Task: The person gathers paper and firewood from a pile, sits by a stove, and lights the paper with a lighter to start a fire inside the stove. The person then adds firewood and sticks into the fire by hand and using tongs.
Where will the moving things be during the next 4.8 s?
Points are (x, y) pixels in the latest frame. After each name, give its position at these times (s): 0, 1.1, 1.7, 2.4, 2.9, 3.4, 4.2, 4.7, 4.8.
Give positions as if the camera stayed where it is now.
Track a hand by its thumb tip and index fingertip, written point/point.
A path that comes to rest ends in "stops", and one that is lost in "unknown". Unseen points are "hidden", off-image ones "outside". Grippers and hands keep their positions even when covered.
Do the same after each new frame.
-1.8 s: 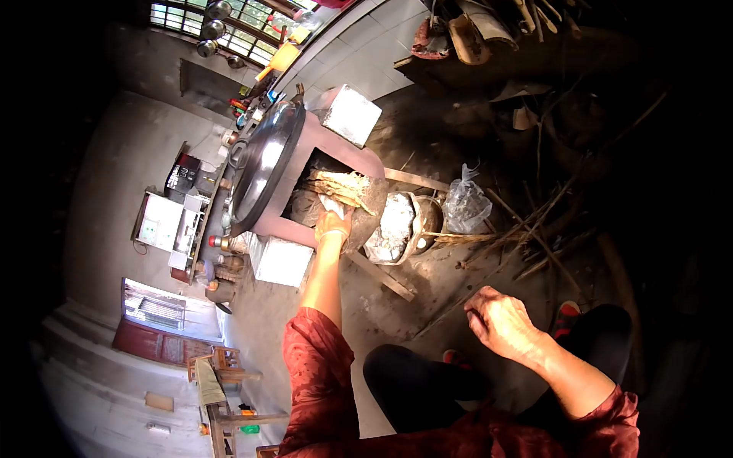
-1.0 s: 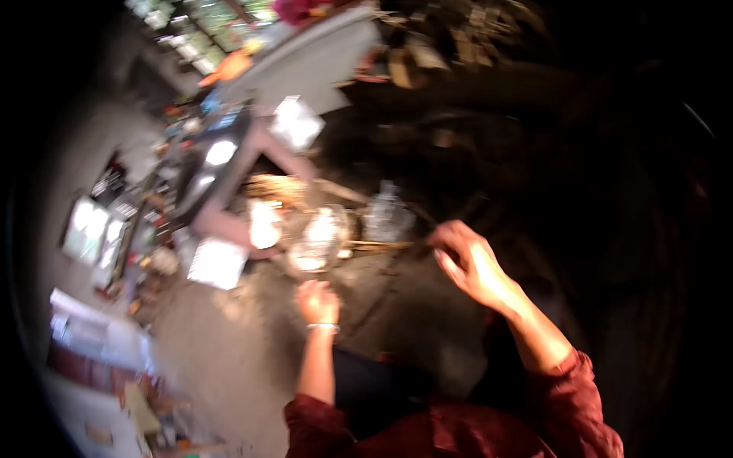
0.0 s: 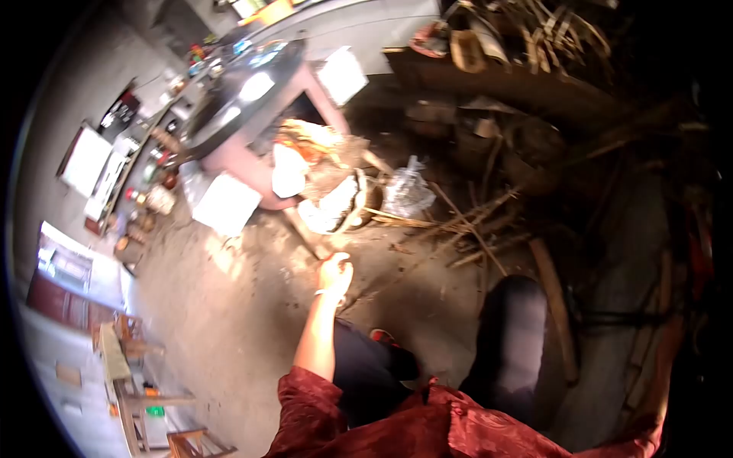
long black iron fire tongs: (616, 318) hidden (519, 251) (418, 255) (370, 231) (348, 200) (394, 237) (390, 239) (401, 246)
left hand: (349, 266)/(348, 258) (369, 269)/(370, 262) (372, 279)/(374, 271) (367, 280)/(370, 271) (366, 275)/(368, 268) (365, 274)/(366, 266) (367, 279)/(368, 269) (356, 260)/(354, 250) (357, 262)/(356, 252)
right hand: (671, 323)/(675, 321) (623, 391)/(614, 398) (594, 416)/(564, 407) (470, 352)/(461, 349) (413, 300)/(407, 299) (379, 250)/(375, 252) (457, 318)/(451, 322) (452, 320)/(443, 322) (477, 333)/(465, 336)

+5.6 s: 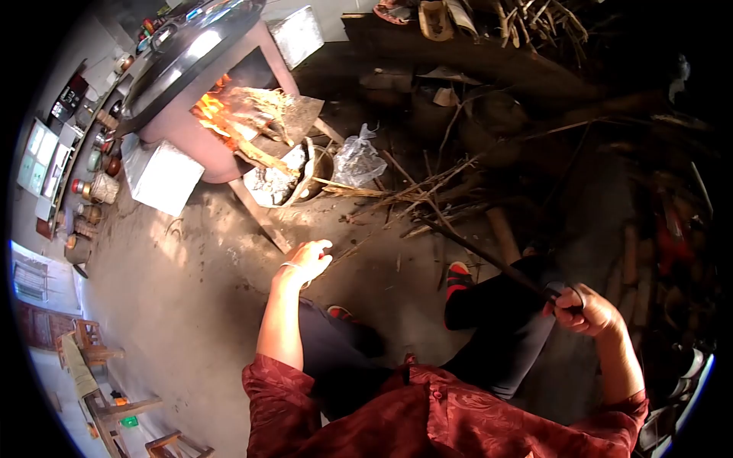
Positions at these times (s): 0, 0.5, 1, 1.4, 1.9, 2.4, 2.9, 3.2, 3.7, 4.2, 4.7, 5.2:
long black iron fire tongs: (502, 266) (583, 270) (582, 281) (594, 289) (612, 303) (612, 303) hidden hidden hidden hidden hidden hidden
bundle of dry plant stalks: (421, 192) (421, 192) (421, 192) (441, 196) (402, 195) (390, 192) (411, 197) (380, 213) (381, 193) (308, 193) (334, 184) (360, 255)
left hand: (327, 258)/(329, 245) (388, 241)/(373, 203) (419, 211)/(408, 178) (411, 212)/(406, 205) (332, 243)/(328, 232) (363, 229)/(357, 232) (359, 242)/(350, 211) (330, 236)/(319, 234) (412, 214)/(402, 189) (283, 157)/(304, 172) (271, 152)/(285, 173) (266, 229)/(273, 259)
right hand: (562, 301)/(552, 313) (618, 303)/(625, 304) (610, 307)/(613, 297) (535, 211)/(537, 181) (472, 173)/(473, 130) (389, 229)/(388, 223) (397, 207)/(392, 200) (402, 218)/(405, 215) (411, 143)/(398, 140) (393, 261)/(375, 212) (403, 219)/(382, 177) (436, 268)/(439, 251)

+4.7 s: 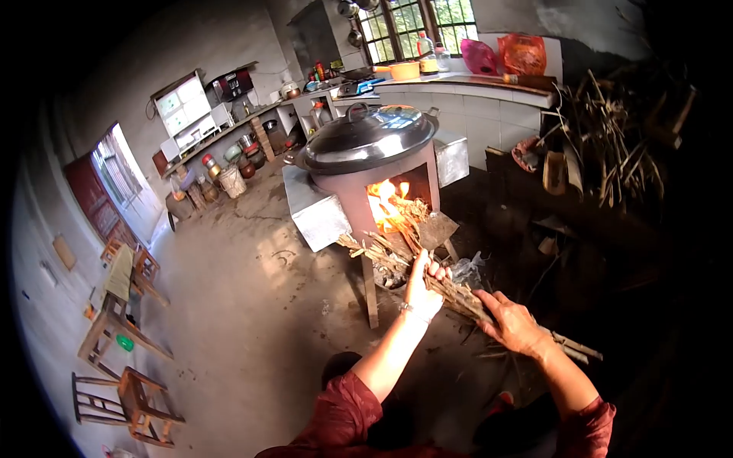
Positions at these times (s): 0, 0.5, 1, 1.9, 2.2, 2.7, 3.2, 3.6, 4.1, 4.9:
bundle of dry plant stalks: (447, 289) (439, 345) (468, 357) (447, 313) (472, 268) (454, 282) (449, 298) (424, 211) (402, 213) (413, 217)
left hand: (421, 250)/(424, 267) (396, 296)/(390, 316) (455, 349)/(462, 355) (456, 321)/(467, 307) (422, 260)/(381, 231) (399, 261)/(395, 247) (398, 271)/(409, 260) (411, 311)/(417, 308) (420, 319)/(426, 318) (436, 349)/(441, 347)
right hand: (484, 324)/(482, 293) (491, 368)/(498, 357) (493, 360)/(488, 355) (494, 339)/(492, 311) (526, 314)/(528, 288) (503, 320)/(502, 292) (507, 331)/(502, 301) (465, 248)/(468, 227) (412, 211)/(422, 189) outside

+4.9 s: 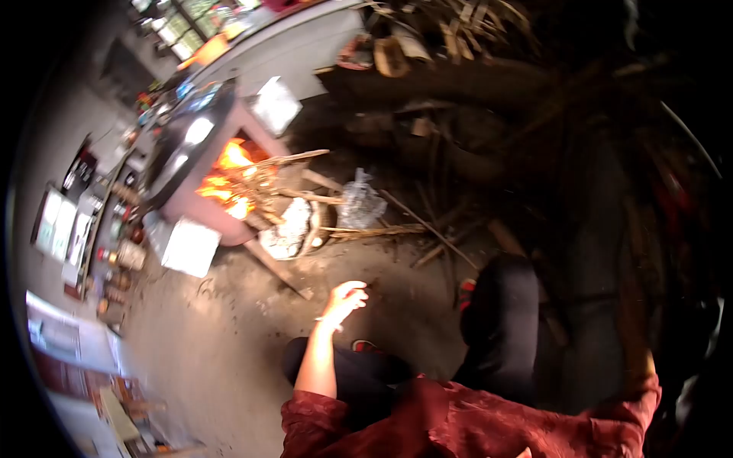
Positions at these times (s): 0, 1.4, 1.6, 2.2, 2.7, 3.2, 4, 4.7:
long black iron fire tongs: hidden (372, 215) (346, 230) (345, 250) (357, 248) (388, 214) (292, 250) (254, 228)
clear plastic bag: (360, 203) (360, 203) (360, 203) (342, 204) (350, 203) (358, 144) (256, 152) (242, 163)
left hand: (360, 292)/(365, 286) (349, 309)/(350, 297) (349, 304)/(350, 292) (345, 302)/(346, 290) (349, 304)/(349, 290) (349, 304)/(350, 295) (361, 311)/(362, 298) (362, 306)/(363, 291)
right hand: (635, 322)/(638, 310) (413, 204)/(421, 241) (365, 234)/(383, 251) (367, 269)/(373, 274) (380, 275)/(382, 281) (435, 283)/(431, 283) (397, 342)/(387, 340) (302, 257)/(311, 269)

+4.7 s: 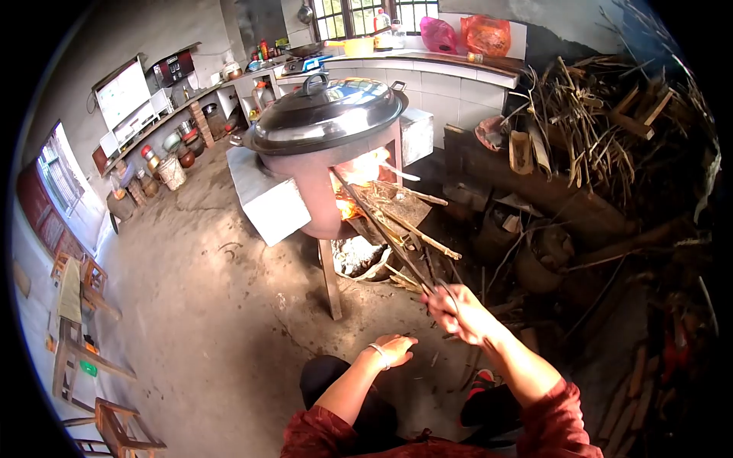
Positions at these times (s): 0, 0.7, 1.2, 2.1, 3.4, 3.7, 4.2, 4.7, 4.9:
long black iron fire tongs: (396, 243) (462, 313) (455, 296) (397, 252) (581, 425) (585, 417) (587, 415) stops
bundle of dry plant stalks: (383, 206) (383, 206) (378, 202) (362, 197) stops
right hand: (432, 293)/(428, 305) (535, 394)/(507, 396) (521, 365)/(493, 373) (441, 302)/(425, 311) (615, 430)/(616, 431) (625, 424)/(630, 414) (532, 334)/(532, 331) (467, 340)/(470, 343) (455, 331)/(454, 334)

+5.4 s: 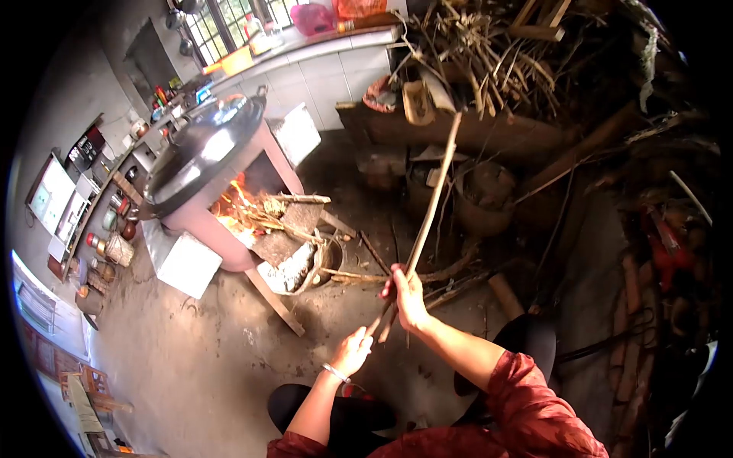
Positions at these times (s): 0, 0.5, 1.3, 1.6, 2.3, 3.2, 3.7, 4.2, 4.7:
pair of long wooden sticks: (418, 243) (375, 234) (332, 266) (405, 285) (311, 292) (301, 200) (274, 200) (300, 211) (300, 211)
left hand: (371, 339)/(369, 337) (408, 360)/(406, 348) (391, 370)/(394, 371) (368, 406)/(367, 406) (215, 309)/(215, 298) (339, 355)/(339, 342) (335, 355)/(335, 342) (338, 357)/(338, 345) (347, 355)/(349, 342)
right hand: (397, 270)/(393, 271) (379, 320)/(383, 319) (370, 309)/(363, 307) (433, 247)/(437, 202) (423, 295)/(432, 281) (360, 225)/(375, 217) (305, 214)/(320, 208) (384, 177)/(393, 183) (434, 293)/(429, 269)

